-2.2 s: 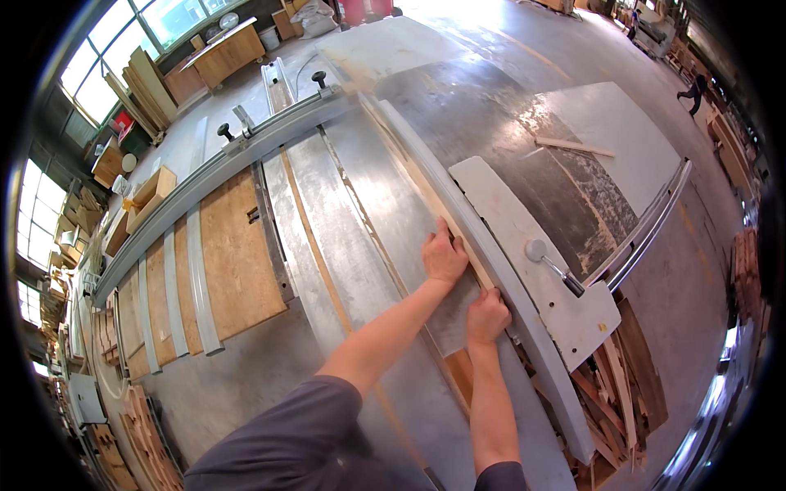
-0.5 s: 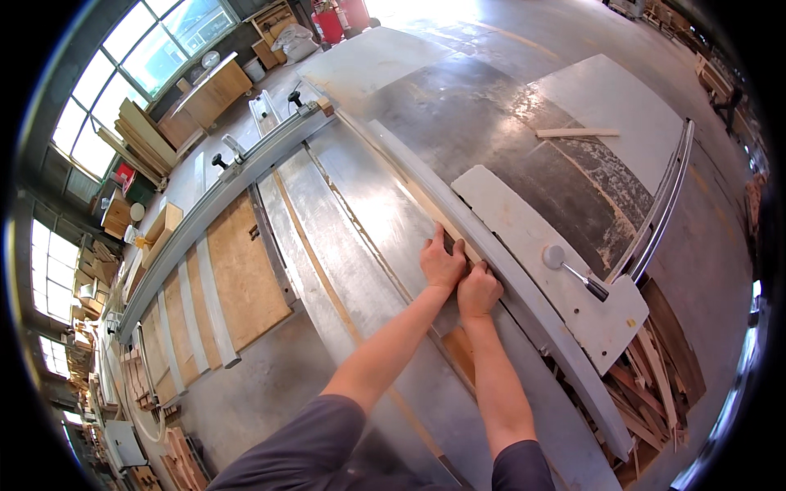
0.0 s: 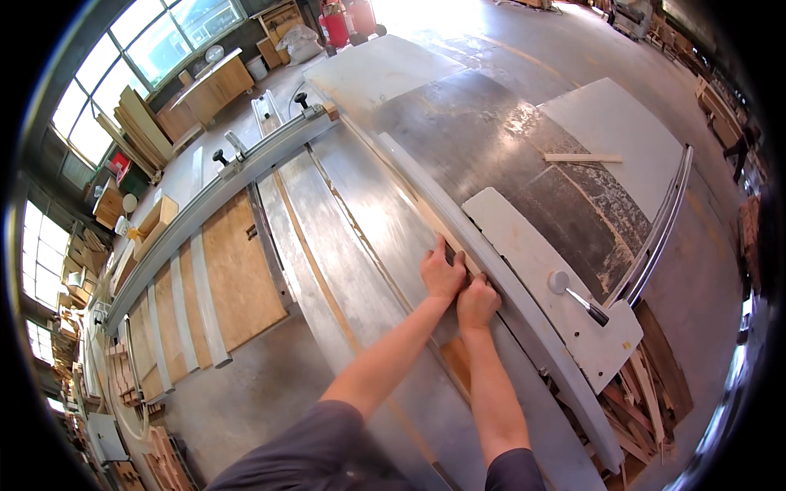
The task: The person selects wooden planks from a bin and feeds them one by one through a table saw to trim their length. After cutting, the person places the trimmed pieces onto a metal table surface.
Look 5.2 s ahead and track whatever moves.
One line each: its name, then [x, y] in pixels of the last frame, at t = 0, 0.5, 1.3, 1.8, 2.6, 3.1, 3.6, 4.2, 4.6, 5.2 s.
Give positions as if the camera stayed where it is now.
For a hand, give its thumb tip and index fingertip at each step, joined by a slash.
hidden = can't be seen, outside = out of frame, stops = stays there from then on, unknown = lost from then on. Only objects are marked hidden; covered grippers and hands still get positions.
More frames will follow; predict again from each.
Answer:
long pale wooden strips: [420, 204] [417, 198] [165, 241] [199, 252] [168, 173] [353, 244] [386, 257] [397, 284] [362, 235] [330, 230]
gray rip fence with locking lever: [534, 288] [534, 288] [534, 288] [534, 280] [581, 249] [528, 118] stops
sliding saw table with crosscut fence: [344, 273] [344, 273] [344, 273] [344, 273] [344, 273] [344, 273] [344, 273] [371, 270] [375, 269] [375, 280]
left hand: [461, 254]/[440, 233] [471, 243]/[448, 227] [272, 394]/[268, 400] [275, 417]/[268, 416] [230, 329]/[229, 334] [274, 402]/[266, 398] [248, 348]/[263, 342] [243, 344]/[251, 331] [241, 350]/[247, 337] [234, 316]/[221, 297]
right hand: [471, 275]/[474, 284] [482, 274]/[486, 283] [613, 373]/[615, 364] [607, 363]/[609, 367] [635, 288]/[630, 300] [501, 304]/[501, 300] [359, 300]/[372, 286] [373, 356]/[395, 334] [421, 371]/[442, 343] [367, 234]/[359, 222]

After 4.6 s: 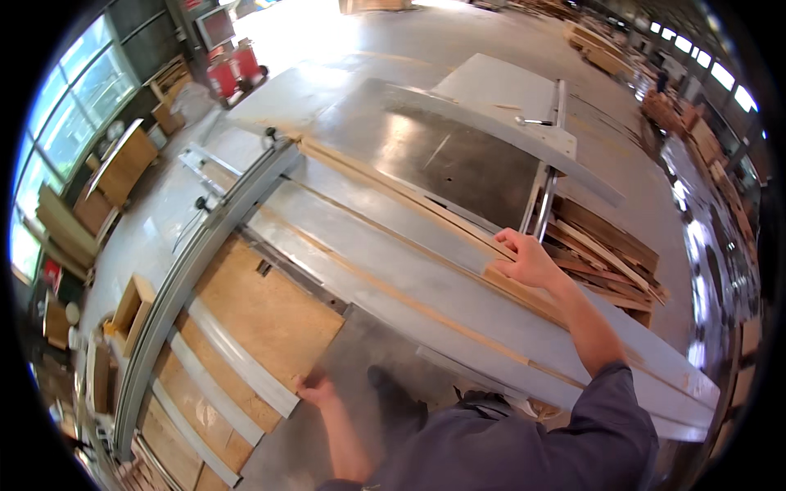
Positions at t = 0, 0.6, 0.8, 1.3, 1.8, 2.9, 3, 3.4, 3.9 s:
long pale wooden strips: [418, 204] [372, 217] [332, 212] [299, 176] [289, 169] [281, 166] [278, 165] [265, 162] [243, 175]
sliding saw table with crosscut fence: [368, 258] [368, 269] [368, 269] [368, 269] [344, 269] [336, 251] [333, 248] [317, 232] [296, 217]
left hand: [299, 378]/[295, 365] [308, 332]/[289, 320] [280, 274]/[273, 260] [268, 215]/[267, 207] [270, 196]/[262, 171] [267, 189]/[254, 171] [265, 187]/[252, 169] [254, 177]/[243, 162] [236, 179]/[236, 165]
right hand: [497, 262]/[495, 244] [404, 209]/[397, 202] [360, 199]/[352, 191] [358, 198]/[354, 192] [347, 205]/[344, 201] [285, 182]/[282, 171] [283, 180]/[280, 169] [273, 173]/[270, 163] [257, 166]/[255, 162]

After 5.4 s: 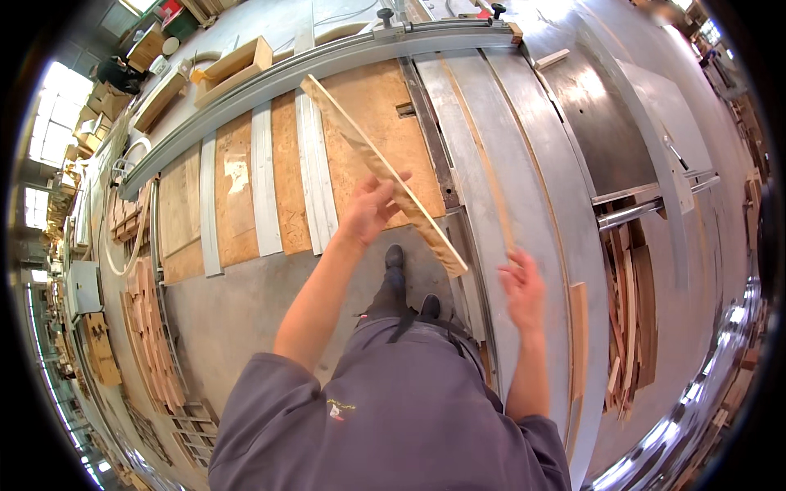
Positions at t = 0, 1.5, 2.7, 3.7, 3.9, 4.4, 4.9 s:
long pale wooden strips: [387, 176] [283, 336] [349, 350] outside outside hidden hidden
sliding saw table with crosscut fence: [504, 184] [504, 184] [504, 184] [504, 184] [504, 184] [533, 451] [536, 480]
left hand: [390, 182]/[399, 173] [295, 352]/[291, 344] [347, 351]/[362, 346] [467, 484]/[461, 483] [509, 473]/[501, 473] [506, 479]/[499, 473] outside/[492, 486]
right hand: [508, 274]/[517, 258] [450, 336]/[455, 323] [426, 368]/[424, 365] outside outside outside outside

